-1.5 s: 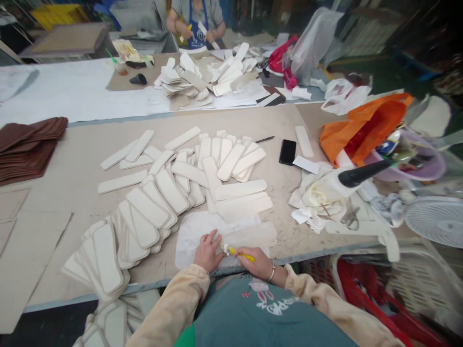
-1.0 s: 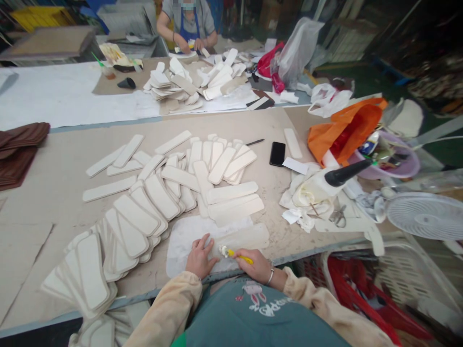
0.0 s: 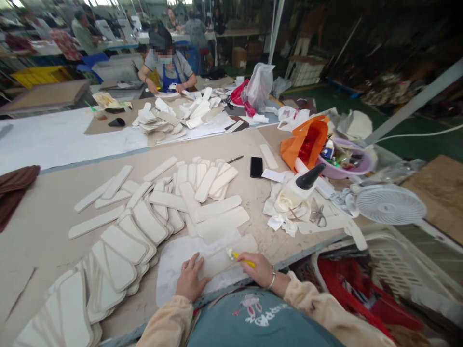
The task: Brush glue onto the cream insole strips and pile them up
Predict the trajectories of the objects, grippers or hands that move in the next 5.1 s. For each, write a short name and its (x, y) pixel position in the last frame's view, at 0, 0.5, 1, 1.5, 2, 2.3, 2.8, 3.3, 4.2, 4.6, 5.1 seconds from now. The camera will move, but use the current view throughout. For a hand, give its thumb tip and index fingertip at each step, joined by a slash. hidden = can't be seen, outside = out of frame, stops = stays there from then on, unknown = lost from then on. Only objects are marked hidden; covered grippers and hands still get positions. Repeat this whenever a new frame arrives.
yellow glue brush: (241, 258) (278, 254) (285, 255) (266, 246) (267, 242) (264, 250) (255, 236) (253, 235) (257, 231) (258, 233) (267, 232)
cream insole strip: (223, 224) (223, 224) (220, 223) (230, 277) (231, 284) (233, 276) (227, 254) stops
left hand: (206, 277)/(204, 260) (207, 255)/(205, 246) (208, 235)/(208, 236) (208, 274)/(210, 278) (207, 288)/(214, 292) (204, 282)/(208, 281) (203, 262)/(198, 258) (204, 262)/(200, 258) (204, 260)/(201, 257) (205, 260)/(201, 259) (213, 248)/(209, 249)
right hand: (245, 263)/(239, 263) (280, 259)/(275, 255) (284, 261)/(280, 255) (262, 264)/(267, 260) (259, 262)/(267, 255) (260, 265)/(268, 260) (251, 247)/(255, 247) (250, 246)/(252, 247) (252, 246)/(254, 245) (253, 247)/(255, 244) (263, 241)/(264, 242)

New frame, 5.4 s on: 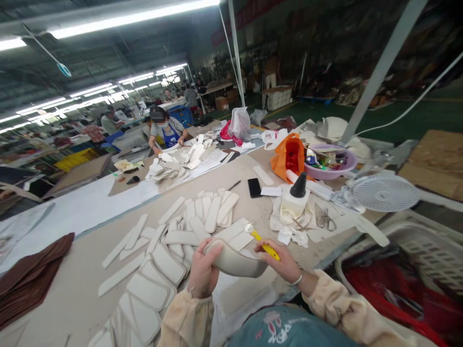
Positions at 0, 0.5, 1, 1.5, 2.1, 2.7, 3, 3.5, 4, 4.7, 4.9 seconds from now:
yellow glue brush: (263, 244) (283, 257) (298, 260) (302, 258) (299, 241) (274, 243) (263, 268) (270, 258) (278, 252) (270, 266) (266, 260)
beige backing strip: (236, 262) (264, 279) (286, 288) (288, 294) (280, 281) (263, 275) (261, 271) (260, 276) (261, 277) (259, 291) (258, 291)
cream insole strip: (236, 259) (251, 261) (263, 264) (268, 267) (267, 272) (260, 278) (259, 277) (255, 282) (258, 281) (259, 283) (262, 279)
left hand: (221, 245)/(217, 242) (220, 233)/(217, 229) (227, 235)/(222, 231) (227, 241)/(222, 240) (239, 282)/(238, 289) (243, 289)/(241, 301) (243, 289)/(241, 300) (242, 288)/(241, 299) (243, 287)/(241, 300) (248, 281)/(249, 289) (239, 276)/(238, 271)
right hand: (263, 256)/(259, 249) (279, 275)/(282, 263) (296, 277)/(295, 263) (299, 272)/(298, 260) (293, 251)/(296, 246) (276, 252)/(272, 252) (268, 280)/(264, 281) (271, 271)/(268, 271) (279, 266)/(278, 266) (271, 280)/(277, 281) (264, 272)/(273, 273)

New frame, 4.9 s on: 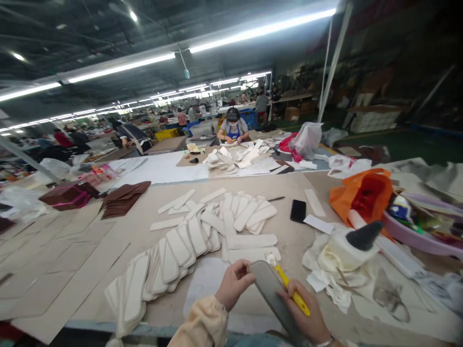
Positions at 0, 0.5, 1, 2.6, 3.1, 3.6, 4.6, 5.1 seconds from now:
yellow glue brush: (289, 285) (269, 261) (281, 270) hidden hidden (278, 257) (320, 277) (316, 286)
beige backing strip: (279, 301) (234, 266) hidden hidden hidden (204, 226) (286, 282) (285, 296)
cream insole strip: (279, 299) (234, 265) hidden hidden hidden (204, 224) (287, 280) (285, 293)
left hand: (257, 279)/(257, 276) (225, 255)/(224, 262) unknown
right hand: (282, 295)/(292, 302) (262, 269)/(270, 271) (271, 276)/(279, 280) unknown

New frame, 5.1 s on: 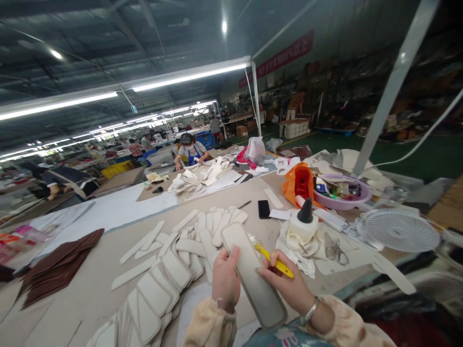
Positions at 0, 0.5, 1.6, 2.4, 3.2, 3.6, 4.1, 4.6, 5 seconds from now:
yellow glue brush: (272, 258) (269, 259) (260, 268) (259, 265) (237, 269) (255, 270) (298, 278) (309, 247) (298, 239)
beige backing strip: (253, 277) (252, 280) (237, 281) (228, 275) (211, 285) (193, 275) (176, 267) stops
cream insole strip: (253, 275) (252, 278) (237, 279) (229, 273) (210, 282) (193, 273) (176, 264) stops
beige backing strip: (241, 310) (241, 310) (241, 310) (241, 310) (241, 310) (241, 310) (245, 303) stops
left hand: (237, 247)/(240, 243) (235, 248)/(239, 248) (209, 248)/(207, 244) (201, 253)/(198, 250) (193, 274)/(192, 271) unknown
right hand: (262, 271)/(274, 268) (260, 272)/(272, 269) (254, 284)/(263, 277) (253, 276)/(262, 277) (234, 277)/(239, 279) (252, 279)/(254, 279) (295, 280)/(295, 276) (304, 246)/(304, 246) (295, 239)/(295, 239)

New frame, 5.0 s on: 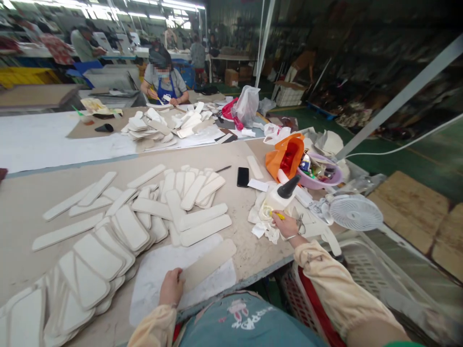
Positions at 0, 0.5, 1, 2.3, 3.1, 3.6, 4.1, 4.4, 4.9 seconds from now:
yellow glue brush: (277, 214) (279, 222) (234, 257) (209, 274) (234, 260) (214, 265) (236, 256) (247, 250) (237, 256)
right hand: (274, 214)/(273, 214) (277, 223)/(275, 220) (237, 258)/(233, 257) (212, 275)/(208, 274) (233, 263)/(230, 260) (214, 265)/(211, 265) (238, 256)/(235, 255) (246, 251)/(244, 250) (237, 256)/(234, 256)

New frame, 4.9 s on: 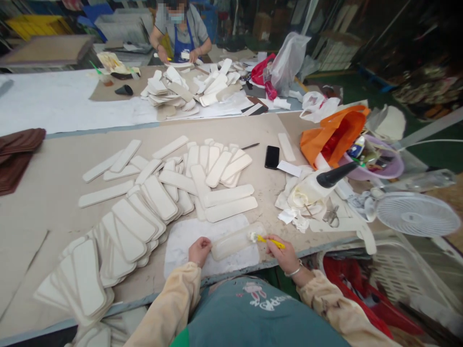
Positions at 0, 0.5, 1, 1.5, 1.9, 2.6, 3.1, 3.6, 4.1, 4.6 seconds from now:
yellow glue brush: (267, 241) (238, 245) (258, 239) (275, 240) (303, 244) (330, 258) (301, 243) (284, 241) (270, 226) (267, 223)
cream insole strip: (231, 209) (231, 209) (231, 209) (231, 209) (231, 209) (228, 200) (256, 267) (249, 263) (240, 241) (238, 241)
left hand: (209, 246)/(210, 245) (209, 247)/(210, 245) (210, 245)/(210, 245) (209, 246)/(210, 245) (217, 228)/(221, 222) (216, 209)/(219, 207) (234, 263)/(236, 269) (226, 268)/(224, 263) (212, 249)/(209, 245) (211, 248)/(209, 245)
right hand: (267, 242)/(263, 240) (238, 245)/(234, 245) (260, 239)/(255, 238) (275, 241)/(270, 240) (304, 247)/(298, 241) (332, 262)/(321, 254) (297, 249)/(301, 252) (278, 248)/(284, 251) (266, 235)/(267, 237) (263, 232)/(264, 233)

